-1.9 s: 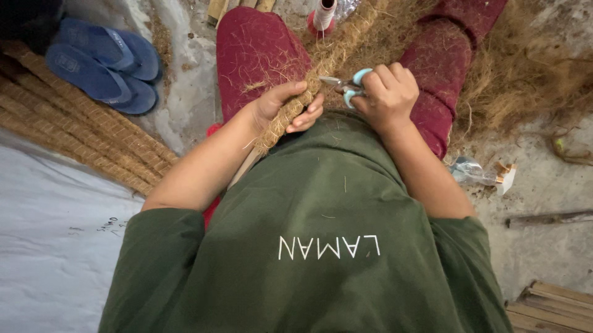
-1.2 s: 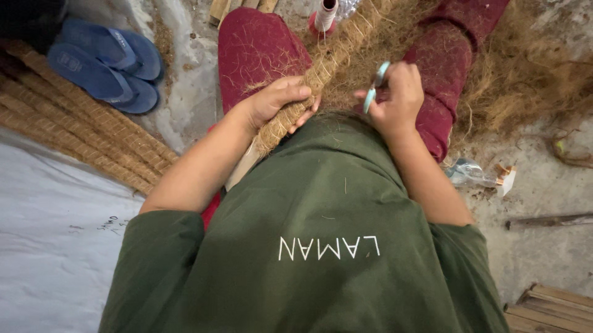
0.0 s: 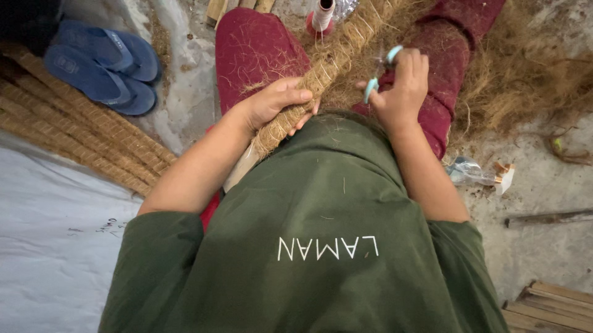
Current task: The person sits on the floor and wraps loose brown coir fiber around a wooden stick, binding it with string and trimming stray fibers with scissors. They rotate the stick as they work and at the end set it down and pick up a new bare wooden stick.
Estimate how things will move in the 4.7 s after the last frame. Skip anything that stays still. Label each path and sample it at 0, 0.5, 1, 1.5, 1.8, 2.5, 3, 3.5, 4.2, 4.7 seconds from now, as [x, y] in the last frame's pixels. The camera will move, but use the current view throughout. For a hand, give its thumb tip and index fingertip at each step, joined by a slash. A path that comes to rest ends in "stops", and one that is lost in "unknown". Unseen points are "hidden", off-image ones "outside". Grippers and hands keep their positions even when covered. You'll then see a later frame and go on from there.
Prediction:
scissors with light blue handles: [380, 68] [384, 69] [383, 69] [377, 63] [391, 65] [388, 69] [374, 74] [372, 72] [361, 82] [418, 55]
left hand: [311, 93]/[314, 107] [310, 94]/[313, 103] [309, 96]/[310, 100] [320, 106]/[320, 102] [318, 108]/[313, 89] [319, 113]/[297, 103] [320, 112]/[297, 104] [322, 113]/[302, 102] [321, 111]/[305, 101] [314, 113]/[309, 97]
right hand: [354, 80]/[393, 62] [365, 71]/[396, 73] [362, 74]/[394, 78] [361, 75]/[396, 65] [373, 72]/[402, 77] [368, 73]/[402, 76] [359, 83]/[395, 79] [354, 84]/[394, 68] [344, 94]/[382, 80] [398, 70]/[397, 59]

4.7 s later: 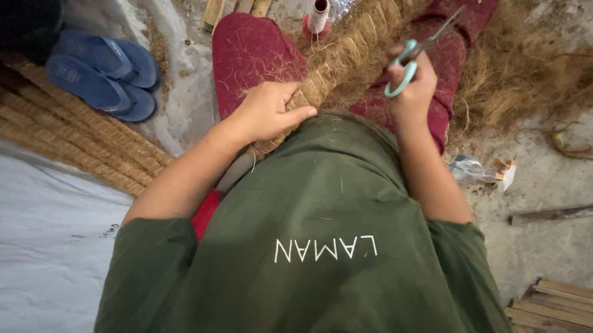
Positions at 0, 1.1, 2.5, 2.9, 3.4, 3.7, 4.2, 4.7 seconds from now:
coir-wrapped wooden stick: [320, 83] [322, 74] [286, 88] [283, 88] [280, 92] [274, 92] stops
scissors with light blue handles: [414, 54] [439, 62] [422, 79] [414, 79] [415, 78] [411, 83] [408, 84] [405, 92]
left hand: [312, 114]/[306, 99] [315, 87]/[309, 71] [265, 105]/[263, 89] [263, 105]/[261, 89] [259, 108]/[255, 90] [252, 108]/[249, 91] stops
right hand: [394, 70]/[394, 58] [412, 74]/[429, 40] [420, 113]/[397, 67] [400, 107]/[395, 63] [407, 110]/[394, 73] [395, 111]/[400, 92] [397, 104]/[402, 102] [395, 122]/[386, 87]

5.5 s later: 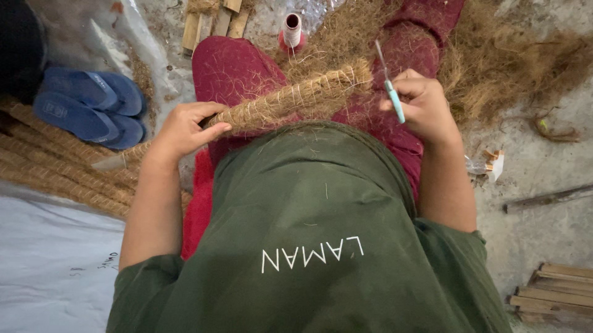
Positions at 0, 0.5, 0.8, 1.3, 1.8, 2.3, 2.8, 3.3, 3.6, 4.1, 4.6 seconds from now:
coir-wrapped wooden stick: [243, 116] [246, 107] [249, 103] [248, 104] [248, 104] [245, 116] [245, 117] [241, 115] [243, 109] [241, 113] [252, 98]
scissors with light blue handles: [388, 83] [386, 94] [372, 103] [368, 101] [371, 93] [377, 103] [383, 101] [394, 88] [379, 96] [380, 86] [409, 74]
left hand: [227, 128]/[225, 111] [226, 124]/[222, 107] [225, 123]/[222, 107] [223, 123]/[222, 108] [223, 124]/[220, 108] [226, 130]/[226, 114] [226, 131]/[227, 115] [226, 128]/[224, 113] [225, 124]/[223, 108] [227, 125]/[225, 111] [237, 114]/[230, 101]
right hand: [377, 107]/[384, 100] [377, 119]/[368, 93] [378, 130]/[350, 109] [368, 122]/[358, 117] [361, 120]/[356, 113] [370, 126]/[363, 110] [379, 132]/[367, 109] [380, 114]/[381, 100] [361, 128]/[380, 87] [363, 108]/[379, 97] [407, 99]/[428, 82]

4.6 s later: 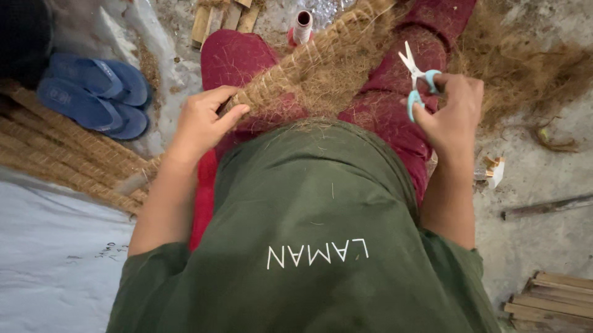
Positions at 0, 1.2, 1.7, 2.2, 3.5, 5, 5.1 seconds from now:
coir-wrapped wooden stick: [259, 93] [296, 96] [293, 95] [294, 96] [296, 101] [290, 98] [288, 99]
scissors with light blue handles: [416, 78] [363, 95] [368, 96] [371, 86] [367, 88] [354, 86] [354, 86]
left hand: [244, 109]/[237, 96] [292, 104]/[289, 90] [292, 103]/[287, 92] [293, 102]/[294, 90] [294, 99]/[301, 97] [297, 108]/[285, 91] [299, 110]/[284, 94]
right hand: [413, 102]/[434, 86] [361, 110]/[389, 90] [368, 104]/[383, 99] [358, 99]/[391, 85] [359, 92]/[384, 87] [348, 108]/[376, 85] [349, 107]/[377, 89]

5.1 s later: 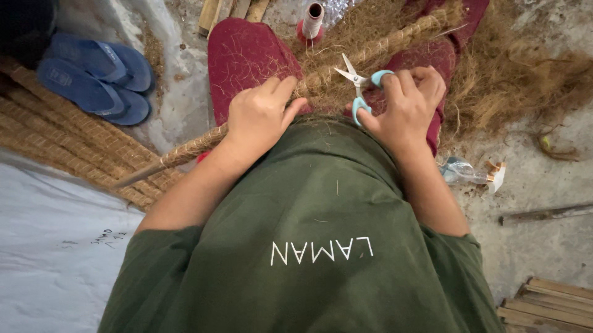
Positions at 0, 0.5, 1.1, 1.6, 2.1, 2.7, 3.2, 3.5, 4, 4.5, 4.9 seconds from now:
coir-wrapped wooden stick: [295, 93] [288, 95] [285, 98] [280, 100] [259, 107] [260, 102] [261, 107] [259, 108] [273, 108] [280, 105] [286, 105]
scissors with light blue handles: [361, 83] [362, 89] [359, 93] [358, 96] [354, 101] [393, 91] [389, 88] [389, 90] [392, 83] [393, 88] [383, 90]
left hand: [305, 104]/[291, 87] [301, 100]/[288, 84] [305, 105]/[290, 87] [302, 106]/[293, 91] [296, 102]/[298, 89] [288, 108]/[289, 87] [286, 112]/[281, 94] [286, 114]/[279, 95] [289, 115]/[281, 91] stops
right hand: [355, 104]/[384, 87] [356, 110]/[385, 88] [357, 107]/[378, 97] [361, 112]/[375, 100] [353, 131]/[380, 102] [389, 103]/[407, 100] [401, 115]/[420, 91] [398, 108]/[413, 97] [398, 107]/[424, 87] [383, 111]/[421, 92] [381, 101]/[408, 98]

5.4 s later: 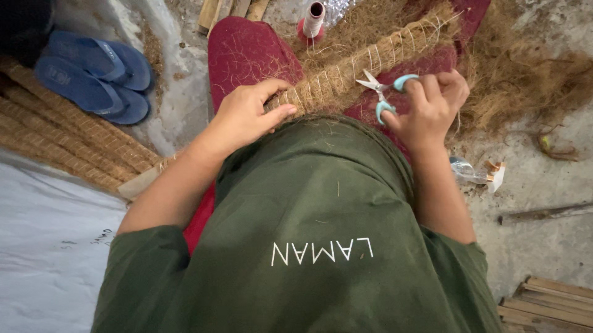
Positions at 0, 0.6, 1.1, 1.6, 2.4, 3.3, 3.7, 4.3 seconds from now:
coir-wrapped wooden stick: [293, 102] [287, 92] [299, 101] [297, 100] [294, 96] [297, 95] stops
scissors with light blue handles: [383, 90] [393, 91] [361, 81] [363, 87] [348, 95] [376, 80] [383, 69] [387, 68]
left hand: [293, 111]/[288, 91] [278, 89]/[294, 73] [287, 100]/[303, 99] [289, 96]/[303, 100] [289, 87]/[306, 84] [288, 88]/[306, 83] [291, 95]/[307, 86] [286, 98]/[302, 100]
right hand: [384, 100]/[409, 91] [376, 99]/[408, 101] [360, 96]/[388, 80] [349, 107]/[389, 80] [337, 117]/[369, 89] [360, 98]/[399, 76] [371, 72]/[403, 80] [374, 77]/[402, 79]

